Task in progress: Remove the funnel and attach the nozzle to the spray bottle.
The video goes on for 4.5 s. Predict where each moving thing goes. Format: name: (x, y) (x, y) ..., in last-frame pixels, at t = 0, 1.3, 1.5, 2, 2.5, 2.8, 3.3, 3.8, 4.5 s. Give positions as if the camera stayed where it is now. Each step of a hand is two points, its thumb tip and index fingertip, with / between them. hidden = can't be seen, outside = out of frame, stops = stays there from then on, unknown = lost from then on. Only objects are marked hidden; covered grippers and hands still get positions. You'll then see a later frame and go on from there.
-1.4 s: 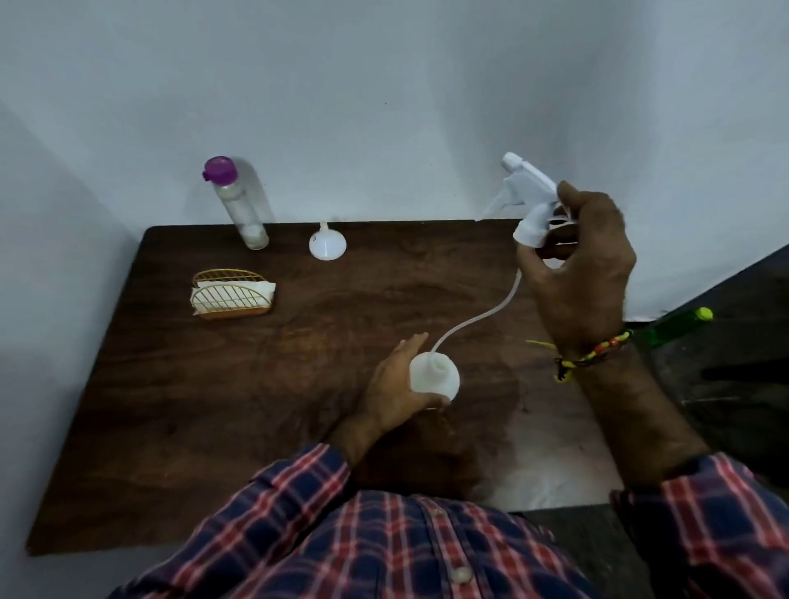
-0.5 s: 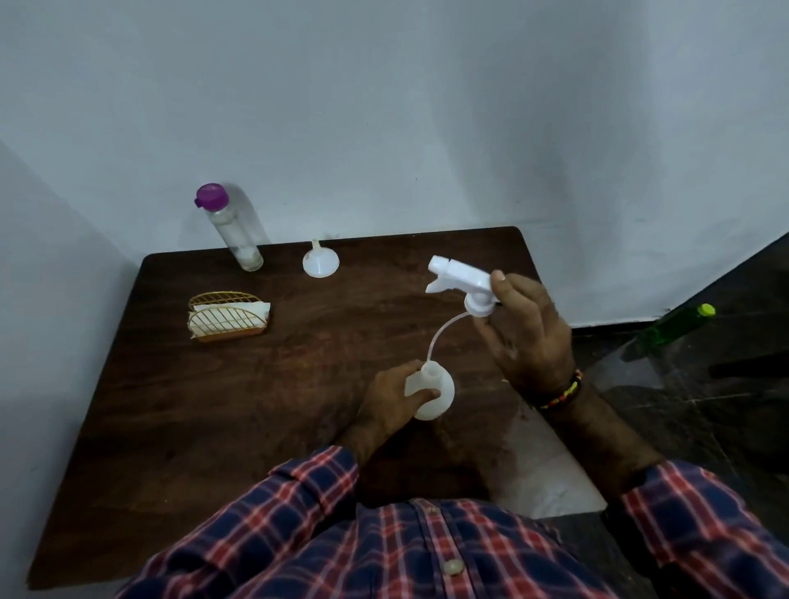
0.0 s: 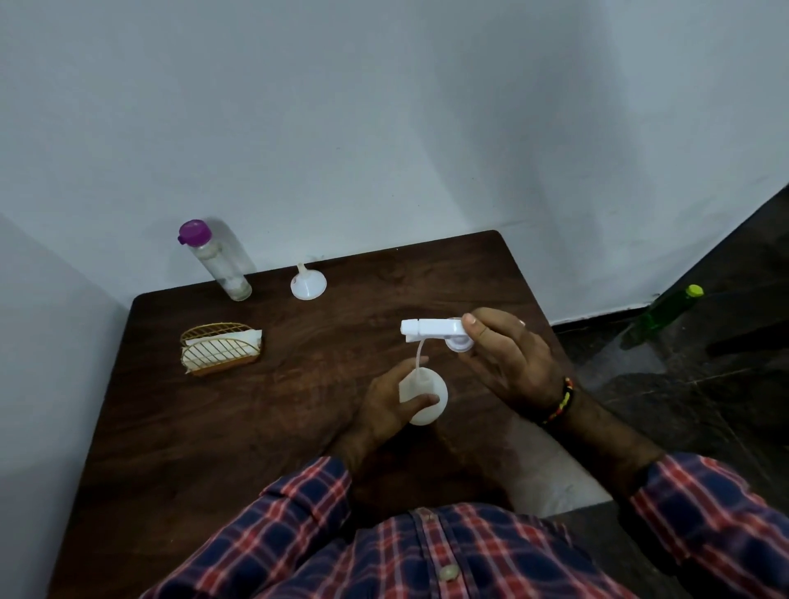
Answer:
white trigger spray nozzle: (438, 330) (472, 292) (464, 302) (453, 305) (419, 298) (413, 325) (398, 365) (418, 361) (419, 365)
left hand: (438, 392)/(426, 363) (421, 346)/(418, 335) (419, 360)/(420, 347) (432, 390)/(422, 348) (434, 387)/(426, 351) (429, 384)/(422, 359) (421, 387)/(418, 379) (427, 394)/(421, 375) (435, 386)/(428, 378)
right hand: (453, 338)/(469, 307) (479, 307)/(519, 274) (473, 317)/(506, 284) (465, 329)/(490, 285) (432, 332)/(449, 286) (423, 357)/(436, 324) (403, 389)/(411, 359) (419, 382)/(420, 367) (424, 388)/(422, 367)

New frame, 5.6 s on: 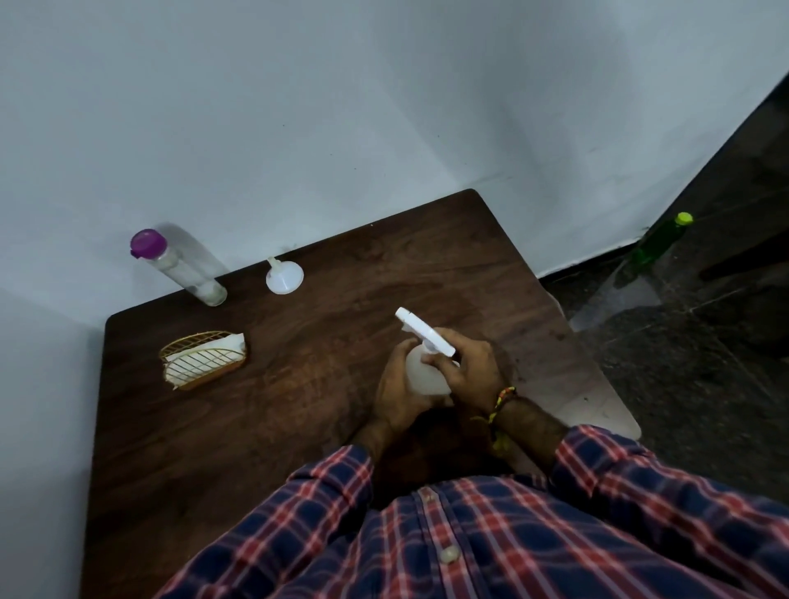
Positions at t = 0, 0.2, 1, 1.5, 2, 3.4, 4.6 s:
white trigger spray nozzle: (424, 332) (428, 310) (430, 248) (413, 250) (416, 248) (435, 202) (405, 228)
translucent white spray bottle: (428, 372) (430, 364) (420, 338) (417, 345) (415, 350) (407, 330) (412, 336)
left hand: (455, 398)/(424, 348) (463, 394)/(428, 337) (458, 362)/(402, 303) (451, 362)/(402, 311) (457, 378)/(407, 314) (381, 327)/(389, 302) (445, 378)/(394, 308)
right hand: (426, 354)/(425, 335) (429, 337)/(425, 322) (408, 292)/(432, 280) (422, 293)/(401, 274) (423, 297)/(401, 278) (419, 253)/(416, 231) (409, 269)/(395, 257)

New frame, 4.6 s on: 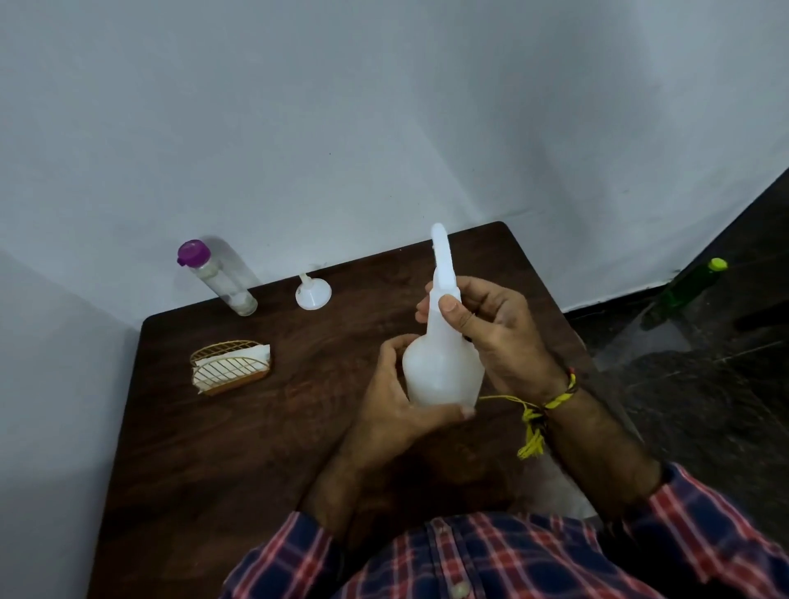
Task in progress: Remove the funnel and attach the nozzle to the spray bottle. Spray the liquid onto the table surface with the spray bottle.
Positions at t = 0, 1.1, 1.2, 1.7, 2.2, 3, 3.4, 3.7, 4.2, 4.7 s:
white trigger spray nozzle: (443, 261) (460, 288) (459, 291) (421, 393) (375, 421) (403, 457) (460, 368) (498, 397) (428, 488) (359, 464)
translucent white spray bottle: (441, 364) (443, 391) (446, 395) (469, 495) (446, 497) (486, 522) (516, 470) (564, 506) (548, 501) (469, 463)
left hand: (472, 409)/(423, 335) (471, 445)/(431, 364) (480, 444)/(439, 371) (441, 499)/(419, 443) (346, 543)/(289, 468) (348, 544)/(289, 470) (382, 516)/(338, 440) (377, 501)/(337, 439) (364, 511)/(327, 440) (349, 511)/(303, 457)
right hand: (445, 300)/(430, 287) (457, 326)/(442, 318) (454, 324)/(441, 322) (399, 407)/(394, 390) (355, 438)/(367, 433) (385, 480)/(404, 470) (439, 380)/(457, 381) (474, 409)/(492, 402) (421, 511)/(401, 481) (347, 481)/(337, 463)

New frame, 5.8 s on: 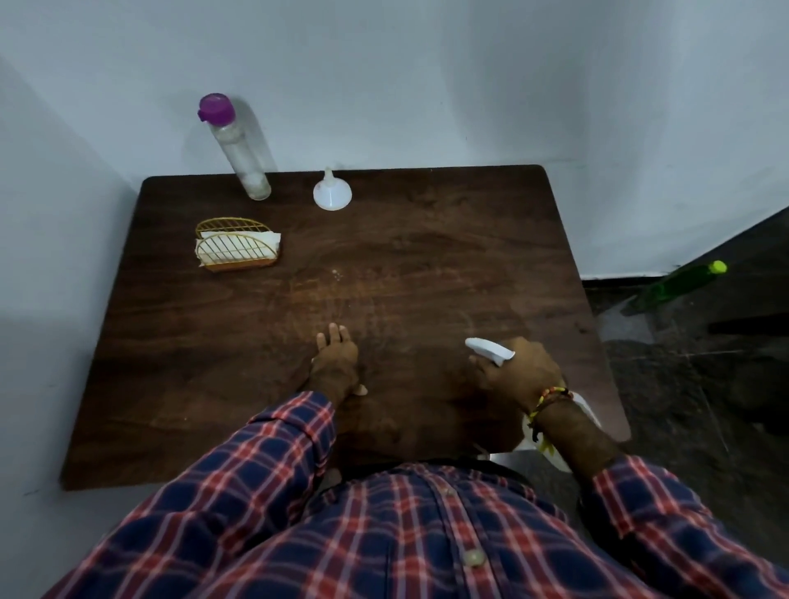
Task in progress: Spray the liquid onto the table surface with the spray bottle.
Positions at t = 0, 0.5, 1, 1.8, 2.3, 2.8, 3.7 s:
white trigger spray nozzle: (489, 351) (401, 390) (380, 381) (467, 291) (448, 271) (408, 278) (336, 224)
translucent white spray bottle: (561, 429) (514, 404) (499, 378) (550, 356) (514, 347) (456, 352) (348, 288)
left hand: (362, 394)/(338, 326) (348, 402)/(315, 353) (340, 397)/(306, 354) (363, 384)/(346, 323) (357, 381)/(347, 325) (357, 376)/(344, 324) (342, 355)/(305, 301)
right hand: (469, 358)/(480, 352) (393, 401)/(399, 387) (371, 380)/(397, 375) (448, 300)/(462, 291) (434, 275)/(451, 272) (388, 287)/(406, 293) (323, 249)/(330, 232)

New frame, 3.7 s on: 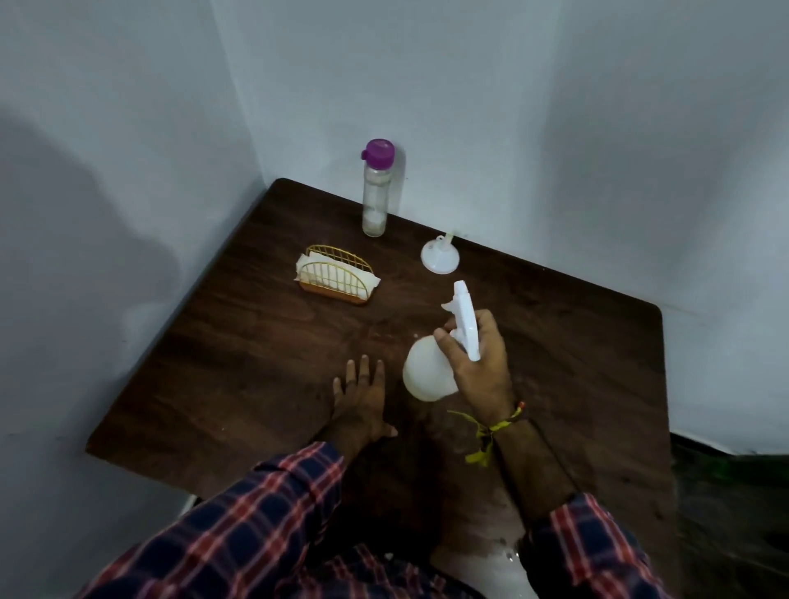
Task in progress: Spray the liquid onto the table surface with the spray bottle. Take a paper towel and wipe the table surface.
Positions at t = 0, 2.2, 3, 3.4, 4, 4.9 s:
white trigger spray nozzle: (464, 319) (625, 263) stops
translucent white spray bottle: (432, 367) (578, 294) stops
white paper towel: hidden hidden hidden (338, 267) (330, 260) (322, 252)
left hand: (396, 430)/(380, 357) (403, 408)/(364, 346) (342, 416)/(286, 351) stops
right hand: (436, 333)/(449, 319) (534, 386)/(539, 362) (375, 283)/(379, 286) (369, 265)/(368, 270) (348, 234)/(349, 234) (296, 242)/(317, 228)

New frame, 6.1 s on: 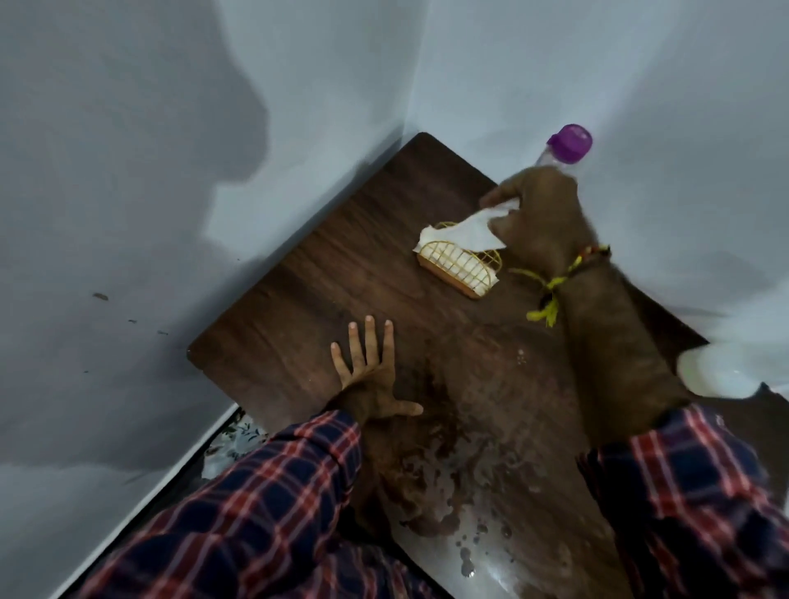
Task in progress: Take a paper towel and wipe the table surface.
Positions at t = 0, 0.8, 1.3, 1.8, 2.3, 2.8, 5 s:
white paper towel: (475, 231) (473, 321) (473, 363) (445, 351) (431, 400) (450, 429) (552, 351)
left hand: (425, 413)/(385, 323) (428, 413)/(389, 332) (413, 381)/(395, 327) (398, 353)/(391, 323) (399, 356)/(391, 330) (395, 352)/(389, 325) (443, 375)/(427, 337)

